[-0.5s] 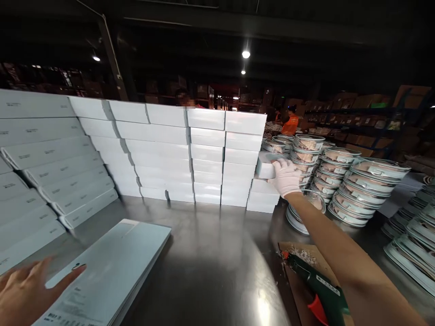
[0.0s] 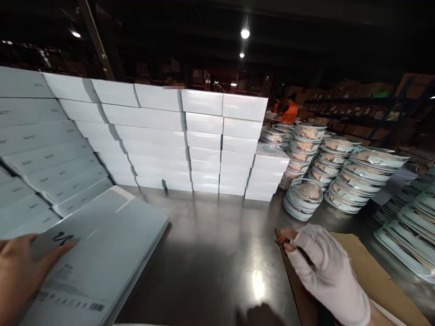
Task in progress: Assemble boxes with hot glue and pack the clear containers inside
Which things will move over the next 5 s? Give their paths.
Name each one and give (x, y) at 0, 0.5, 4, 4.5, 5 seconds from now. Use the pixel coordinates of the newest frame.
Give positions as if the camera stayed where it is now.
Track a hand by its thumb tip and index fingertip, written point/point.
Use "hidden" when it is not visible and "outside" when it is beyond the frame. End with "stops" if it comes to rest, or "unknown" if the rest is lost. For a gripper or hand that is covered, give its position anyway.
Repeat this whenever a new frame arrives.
green hot glue gun: (306, 256) (306, 256) hidden (301, 312) (318, 270)
light blue cardboard box: (97, 274) (101, 273) (232, 312) (230, 318) outside
right hand: (291, 240)/(286, 238) (266, 292)/(254, 289) unknown

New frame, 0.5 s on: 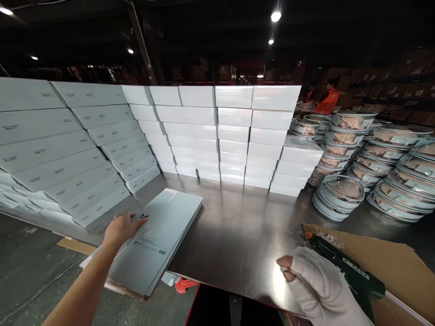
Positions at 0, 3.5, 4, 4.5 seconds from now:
green hot glue gun: (347, 267) hidden (328, 307) (352, 273)
light blue cardboard box: (155, 237) (257, 285) (255, 291) (255, 305)
left hand: (146, 215)/(140, 213) (242, 308)/(247, 274) (239, 303)/(239, 273) outside/(234, 284)

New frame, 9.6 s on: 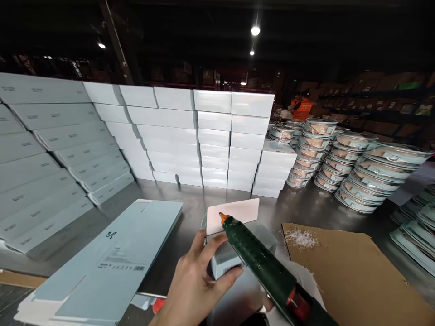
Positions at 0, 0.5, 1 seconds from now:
light blue cardboard box: (235, 254) (241, 253) (229, 265)
left hand: (235, 262)/(231, 239) (236, 269)/(229, 242) (210, 291)/(215, 254)

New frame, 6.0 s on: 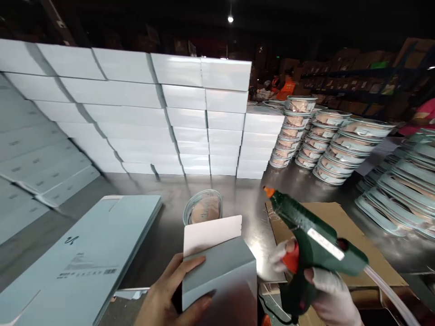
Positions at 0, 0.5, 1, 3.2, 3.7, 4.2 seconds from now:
green hot glue gun: (316, 242) (311, 250) (306, 259) (306, 237) stops
light blue cardboard box: (219, 276) (223, 269) (216, 274) hidden (220, 255) (214, 260)
clear oval container with blue rim: (203, 210) (203, 210) (203, 210) (203, 210) (203, 220) (202, 242)
left hand: (205, 290)/(205, 260) (213, 294)/(216, 260) (198, 291)/(199, 257) unknown

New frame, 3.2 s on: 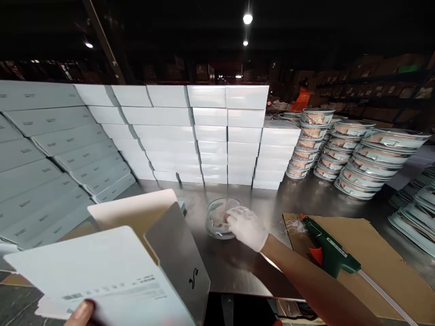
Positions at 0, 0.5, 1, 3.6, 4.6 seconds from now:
green hot glue gun: (331, 248) (331, 248) (331, 248) hidden (318, 247)
light blue cardboard box: hidden (241, 262) (236, 265) (237, 247) (238, 250)
clear oval container with blue rim: (223, 218) (225, 227) (230, 244) hidden hidden

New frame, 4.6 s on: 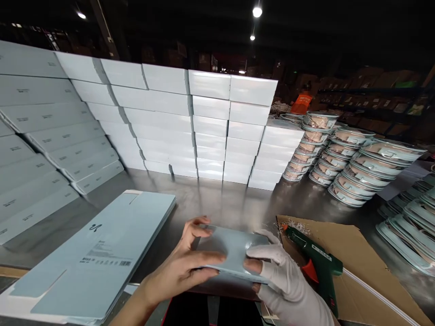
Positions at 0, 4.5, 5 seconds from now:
green hot glue gun: (317, 257) (329, 265) (334, 279)
light blue cardboard box: (231, 254) (292, 120) (292, 120)
light blue cardboard box: (102, 244) (229, 282) (241, 278)
left hand: (213, 270)/(223, 260) (210, 292)/(211, 263) (231, 305)/(232, 271)
right hand: (260, 282)/(246, 262) (328, 291)/(294, 272) unknown

